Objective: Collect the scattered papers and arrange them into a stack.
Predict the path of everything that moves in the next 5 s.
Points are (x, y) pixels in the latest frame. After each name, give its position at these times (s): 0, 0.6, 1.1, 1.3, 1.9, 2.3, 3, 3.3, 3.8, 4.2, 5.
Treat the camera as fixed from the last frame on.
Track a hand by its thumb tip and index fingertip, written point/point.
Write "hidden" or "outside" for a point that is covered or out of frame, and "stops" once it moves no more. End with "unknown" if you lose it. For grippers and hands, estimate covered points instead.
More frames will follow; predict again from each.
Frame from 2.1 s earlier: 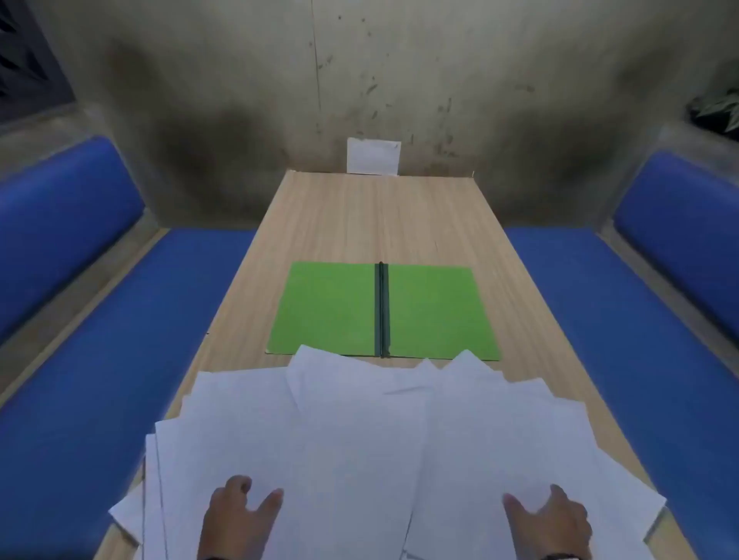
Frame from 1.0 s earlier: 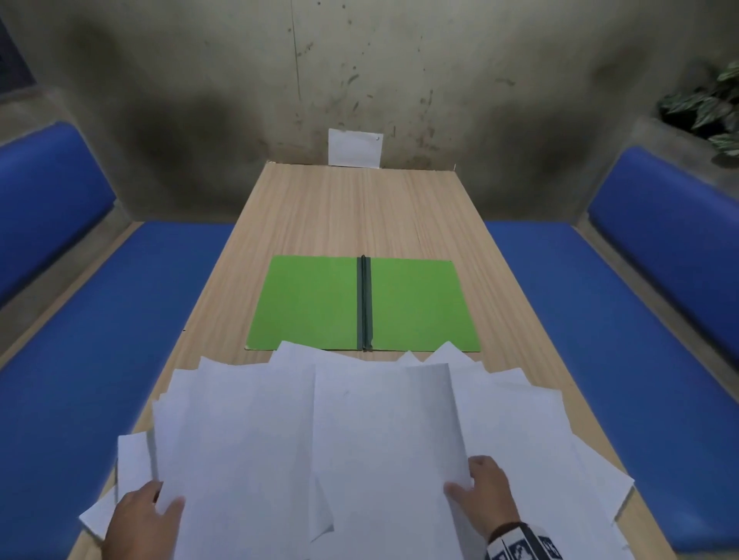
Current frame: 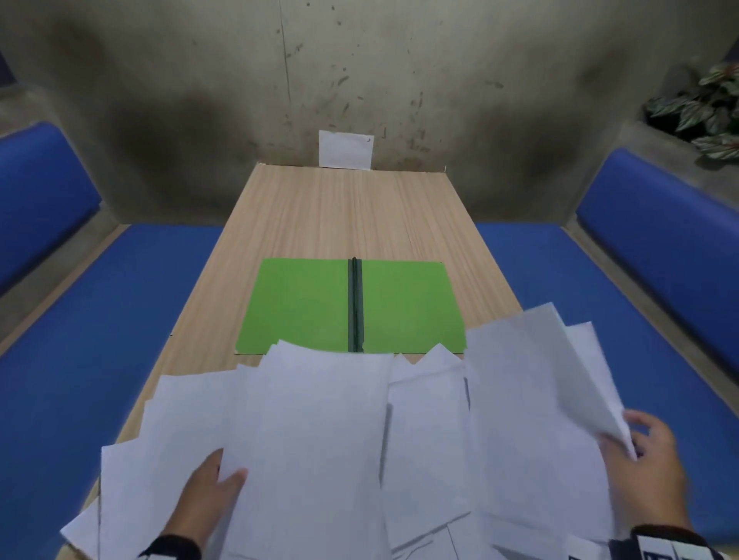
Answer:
stack of white papers: (306, 450) (309, 456) (252, 422) (238, 392) (374, 404) (368, 409) (354, 413) (362, 414) (359, 416) (263, 439) (367, 452)
bunch of white paper sheets: (540, 421) (443, 457) (464, 437) (471, 414) hidden hidden hidden hidden hidden hidden hidden
left hand: (242, 472)/(234, 453) (282, 485)/(263, 479) (190, 433)/(186, 419) (172, 406)/(173, 414) (306, 417)/(298, 394) (299, 436)/(279, 370) (284, 394)/(278, 363) (321, 438)/(314, 419) (309, 430)/(310, 439) (215, 440)/(210, 438) (324, 440)/(323, 428)
right hand: (599, 434)/(612, 418) (480, 480)/(489, 493) (512, 466)/(517, 456) (515, 434)/(517, 417) (436, 397)/(426, 393) (424, 415)/(430, 383) (409, 400)/(412, 371) (393, 443)/(397, 413) (386, 451)/(394, 443) (509, 471)/(553, 452) (513, 491)/(521, 488)

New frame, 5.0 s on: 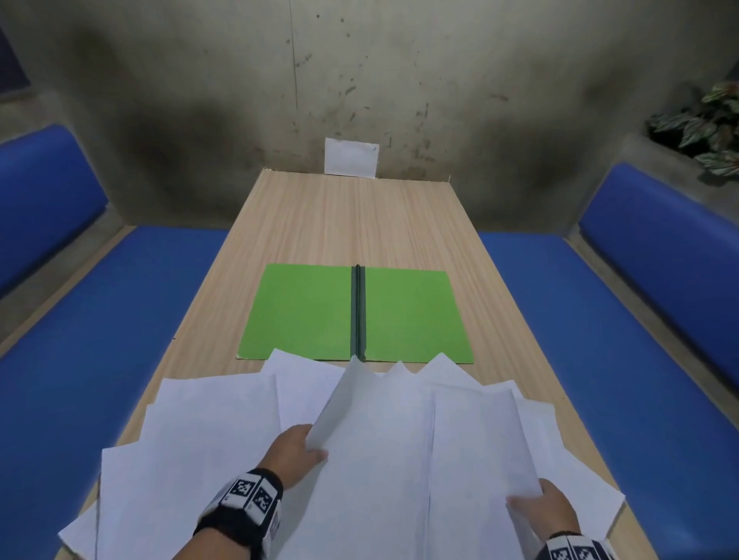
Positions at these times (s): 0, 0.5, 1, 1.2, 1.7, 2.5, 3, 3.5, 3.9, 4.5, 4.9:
stack of white papers: (367, 462) (320, 422) (224, 477) (232, 479) (278, 492) (235, 487) (229, 483) (207, 418) (326, 420) (350, 382) (350, 407)
bunch of white paper sheets: (479, 471) (465, 466) (429, 470) (399, 470) (351, 404) (369, 439) (370, 450) (406, 429) hidden hidden hidden
left hand: (325, 448)/(323, 436) (272, 422)/(273, 414) (169, 500)/(140, 507) (176, 501)/(157, 507) (227, 516)/(213, 492) (168, 491)/(157, 486) (169, 500)/(164, 490) (153, 419)/(147, 412) (270, 415)/(267, 404) (287, 407)/(257, 365) (305, 412)/(289, 381)
right hand: (514, 505)/(522, 502) (515, 509)/(517, 512) (480, 488)/(485, 486) (425, 481)/(426, 472) (355, 448)/(370, 453) (423, 464)/(408, 453) (405, 472)/(403, 459) (454, 439)/(454, 432) (412, 431)/(405, 423) (404, 411)/(408, 401) (401, 409)/(406, 375)

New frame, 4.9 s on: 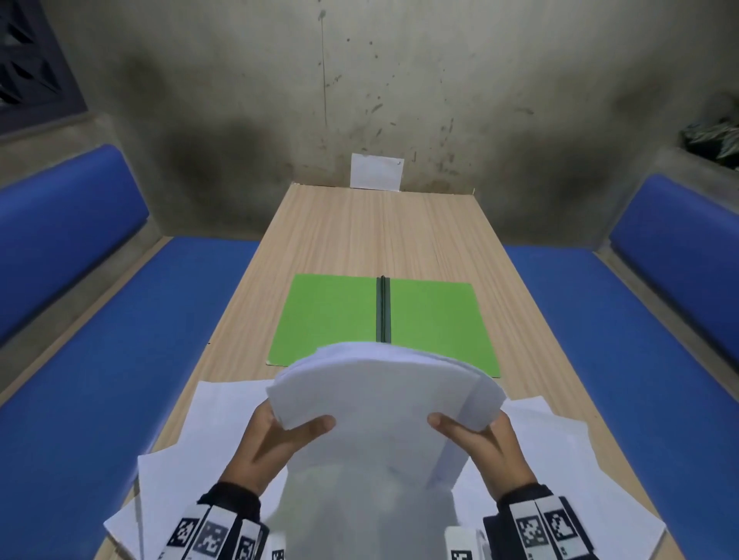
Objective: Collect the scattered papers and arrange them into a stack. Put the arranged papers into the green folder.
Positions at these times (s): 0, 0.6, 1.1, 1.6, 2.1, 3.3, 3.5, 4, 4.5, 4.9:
stack of white papers: (381, 413) (383, 417) (385, 421) (374, 420) (370, 426) (366, 423) (358, 423) (331, 440) (351, 447) (225, 483)
left hand: (338, 417)/(322, 386) (346, 423)/(337, 399) (341, 430)/(336, 390) (332, 446)/(325, 398) (326, 462)/(318, 426) (320, 433)/(309, 416) (320, 430)/(312, 425) (309, 423)/(306, 423) (310, 438)/(306, 436) (191, 491)/(171, 488)
right hand: (431, 418)/(436, 385) (425, 429)/(427, 403) (434, 437)/(431, 399) (434, 447)/(431, 413) (447, 494)/(428, 415) (456, 429)/(444, 419) (460, 407)/(451, 413) (477, 381)/(471, 391) (415, 434)/(421, 409) (457, 492)/(480, 471)

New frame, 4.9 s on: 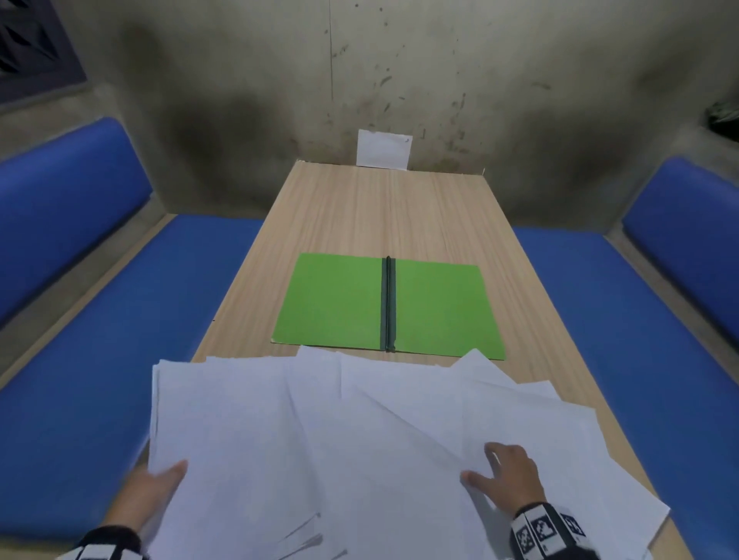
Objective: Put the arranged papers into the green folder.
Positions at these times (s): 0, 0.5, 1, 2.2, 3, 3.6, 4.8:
stack of white papers: (231, 456) (243, 458) (237, 418) (263, 411) (386, 409) (385, 414) (346, 376)
bunch of white paper sheets: (398, 473) (398, 470) (520, 471) (462, 431) hidden hidden hidden
left hand: (198, 462)/(178, 459) (194, 463)/(180, 461) (189, 414)/(186, 410) (219, 396)/(222, 381) (339, 408)/(334, 385) (342, 413)/(325, 366) (303, 393)/(304, 397)
right hand: (459, 470)/(482, 451) (446, 464)/(456, 470) (584, 489)/(608, 500) (524, 455)/(515, 437) (467, 409)/(447, 406) (443, 413)/(450, 385) (448, 446)/(451, 450)

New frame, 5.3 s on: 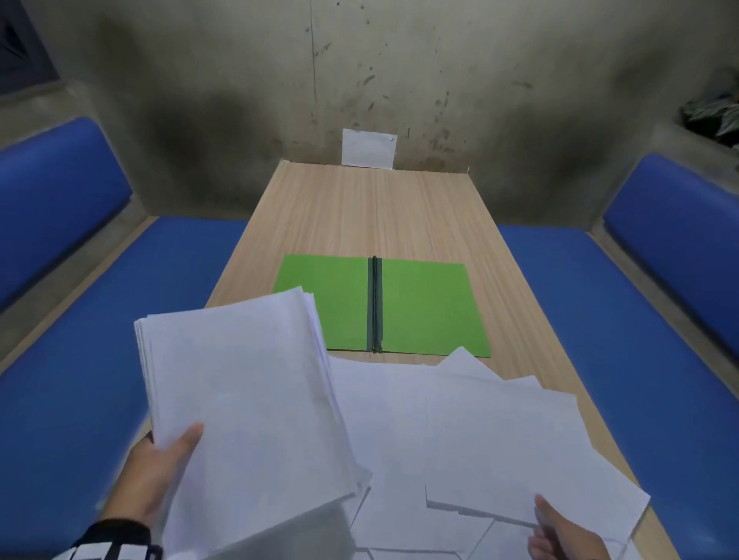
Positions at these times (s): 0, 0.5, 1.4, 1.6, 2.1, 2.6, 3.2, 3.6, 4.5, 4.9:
stack of white papers: (245, 416) (281, 442) (317, 464) (321, 465) (324, 391) (355, 453) (379, 426) (375, 404) (373, 437) (359, 398)
white paper sheet: (508, 450) (525, 442) (415, 448) (402, 436) (441, 443) (438, 435) hidden hidden hidden hidden
left hand: (204, 423)/(198, 413) (229, 436)/(225, 422) (297, 457)/(307, 443) (299, 454)/(310, 438) (273, 383)/(277, 361) (312, 460)/(306, 445) (333, 434)/(299, 387) (316, 440)/(314, 410) (307, 443)/(297, 429) (300, 416)/(300, 411)
right hand: (531, 507)/(550, 532) (571, 490)/(569, 493) (444, 460)/(455, 458) (440, 468)/(451, 461) (454, 461)/(457, 446) (427, 447)/(434, 440) (409, 455)/(418, 436) (417, 436)/(421, 405) (399, 375)/(385, 344) (418, 379)/(411, 367)

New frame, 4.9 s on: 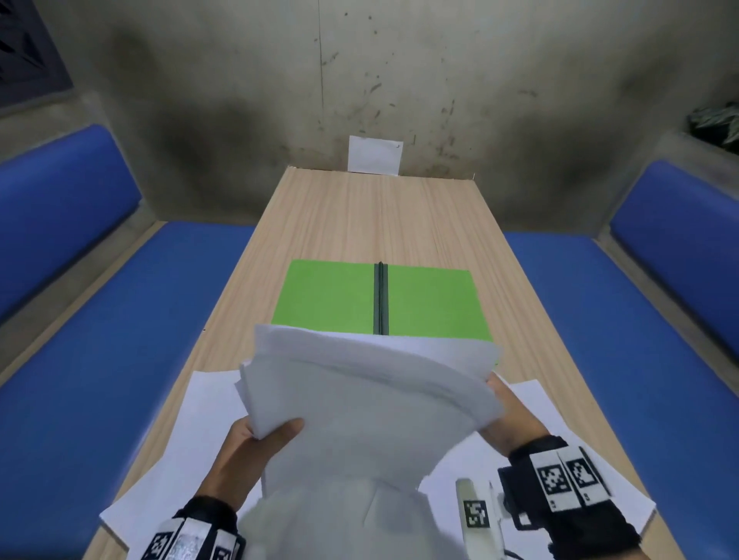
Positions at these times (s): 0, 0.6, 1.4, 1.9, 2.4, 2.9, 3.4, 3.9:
stack of white papers: (367, 404) (379, 409) (374, 424) (327, 420) (348, 458) (348, 458) (331, 443) (338, 432)
bunch of white paper sheets: (554, 469) (554, 469) (554, 469) (554, 469) (514, 457) (481, 435) (553, 378) (472, 412)
left hand: (308, 422)/(308, 417) (329, 422)/(315, 390) (342, 450)/(327, 443) (280, 435)/(275, 433) (294, 478)/(293, 485) (294, 478)/(293, 488) (271, 456)/(267, 447) (307, 437)/(311, 427)
right hand: (426, 386)/(419, 374) (426, 413)/(428, 384) (403, 446)/(416, 445) unknown

